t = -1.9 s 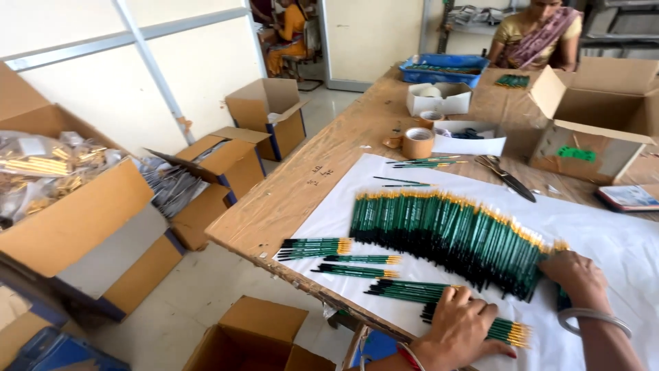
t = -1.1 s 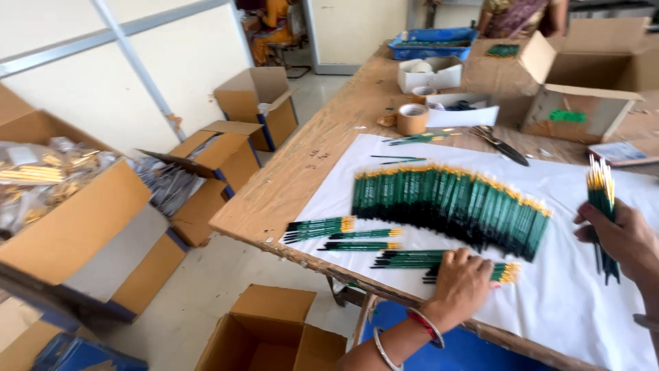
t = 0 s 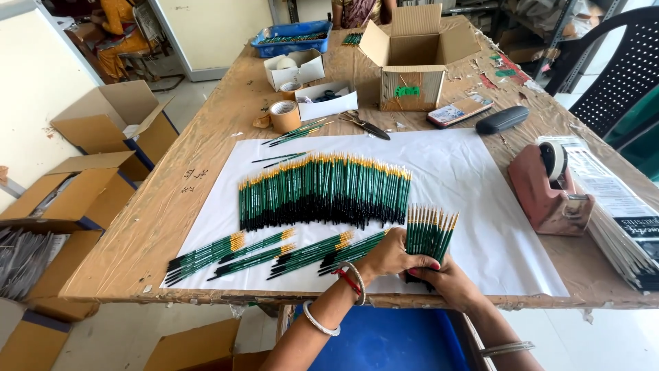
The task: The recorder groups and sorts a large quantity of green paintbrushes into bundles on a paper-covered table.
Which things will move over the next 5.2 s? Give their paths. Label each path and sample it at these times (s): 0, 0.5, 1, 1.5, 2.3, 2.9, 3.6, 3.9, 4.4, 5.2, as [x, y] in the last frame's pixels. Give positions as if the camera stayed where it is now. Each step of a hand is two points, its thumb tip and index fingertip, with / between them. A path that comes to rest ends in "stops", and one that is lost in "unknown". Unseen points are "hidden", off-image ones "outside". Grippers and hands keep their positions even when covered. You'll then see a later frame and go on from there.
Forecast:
bundle of green paintbrushes: [427, 243] [427, 244] [423, 244] [426, 244] [430, 244] [432, 245] [434, 247] [399, 235] [388, 230] [402, 267]
left hand: [436, 265]/[437, 258] [433, 262]/[442, 251] [433, 267]/[443, 252] [401, 220]/[413, 210] [399, 214]/[405, 217] [416, 223]/[416, 223] [423, 224]/[427, 223] [414, 216]/[418, 220] [405, 217]/[409, 229] [434, 285]/[406, 263]
right hand: [414, 269]/[411, 261] [417, 265]/[414, 253] [412, 269]/[407, 265] [408, 268]/[402, 258] [411, 268]/[402, 258] [410, 268]/[401, 256] [414, 267]/[407, 254] [414, 268]/[404, 251] [413, 269]/[406, 244] [413, 201]/[427, 210]

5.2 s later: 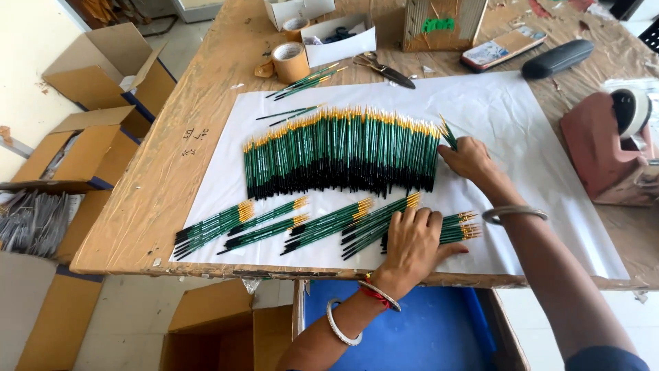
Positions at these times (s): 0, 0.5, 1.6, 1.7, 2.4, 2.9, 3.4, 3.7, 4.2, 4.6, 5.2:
bundle of green paintbrushes: [432, 231] [429, 229] hidden hidden hidden hidden [423, 251] stops
bundle of green paintbrushes: [449, 137] [452, 149] [486, 214] [486, 214] [492, 222] [498, 220] [503, 223] [503, 220] [501, 222] [451, 209] [474, 214]
left hand: [469, 250]/[436, 225] [461, 243]/[430, 221] [510, 247]/[504, 233] [509, 246]/[509, 234] [522, 254]/[538, 238] [471, 203]/[477, 195] [473, 196]/[480, 194] [481, 200]/[484, 203] [489, 201]/[486, 199] [468, 189]/[473, 191] [500, 200]/[501, 198]
right hand: [443, 152]/[458, 162] [445, 138]/[458, 140] [463, 248]/[461, 228] [464, 248]/[460, 231] [468, 254]/[459, 243] [474, 255]/[465, 247] [471, 253]/[459, 239] [469, 252]/[462, 239] [468, 254]/[457, 238] stops

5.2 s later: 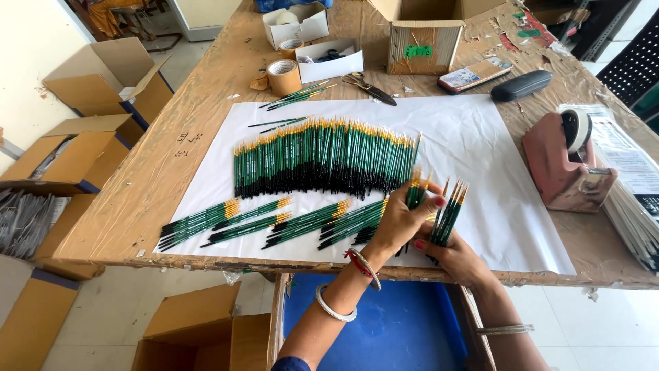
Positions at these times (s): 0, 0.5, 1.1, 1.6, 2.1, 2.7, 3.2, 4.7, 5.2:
bundle of green paintbrushes: [414, 206] [411, 204] [478, 233] [494, 234] stops
bundle of green paintbrushes: hidden hidden hidden [425, 150] [417, 158] [449, 222] [431, 220] [421, 220] [426, 220]
left hand: [431, 193]/[436, 193] [436, 196]/[436, 195] [506, 240]/[483, 215] [393, 230]/[396, 216] [366, 219]/[370, 216] [365, 215]/[377, 211] [449, 256]/[443, 241] [436, 249]/[453, 237] [410, 204]/[412, 197]
right hand: [417, 244]/[408, 229] [419, 242]/[411, 229] [534, 162]/[522, 164] [417, 155]/[429, 161] [416, 151]/[421, 151] [430, 230]/[421, 230] [415, 253]/[412, 238] [412, 255]/[409, 248] [410, 252]/[400, 245]

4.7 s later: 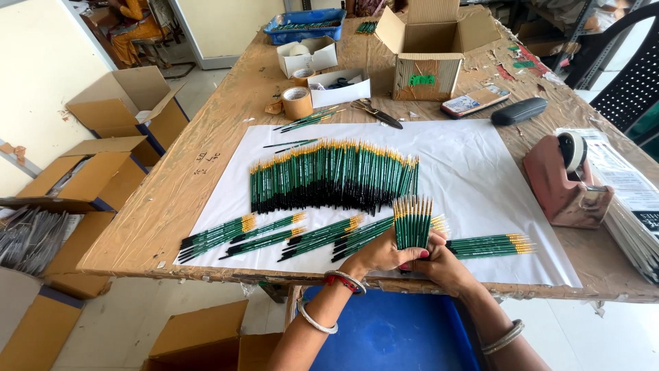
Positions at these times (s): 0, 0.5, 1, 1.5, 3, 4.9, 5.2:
bundle of green paintbrushes: [412, 230] [414, 228] [421, 231] [425, 230] [389, 220] [548, 261] outside
left hand: [424, 254]/[438, 243] [400, 213]/[401, 208] [386, 202]/[398, 205] [389, 203]/[396, 200] [414, 221]/[421, 208] unknown
right hand: [405, 263]/[402, 257] [401, 259]/[393, 253] [404, 258]/[393, 249] [406, 256]/[395, 243] [414, 258]/[407, 250] [519, 249]/[514, 278] [640, 319]/[623, 346]

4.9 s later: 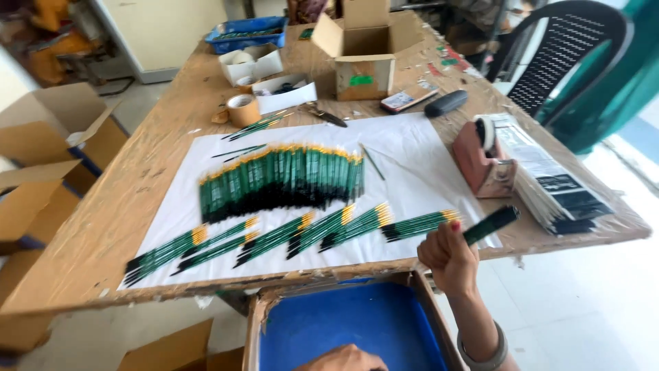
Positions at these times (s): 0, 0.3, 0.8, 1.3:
bundle of green paintbrushes: [476, 232] [573, 294] outside [612, 228]
black and white printed brush packet: [542, 165] [542, 165] [554, 155] [541, 153]
right hand: [451, 224]/[451, 251] [554, 273]/[543, 298] [640, 317]/[615, 323] [589, 231]/[578, 211]

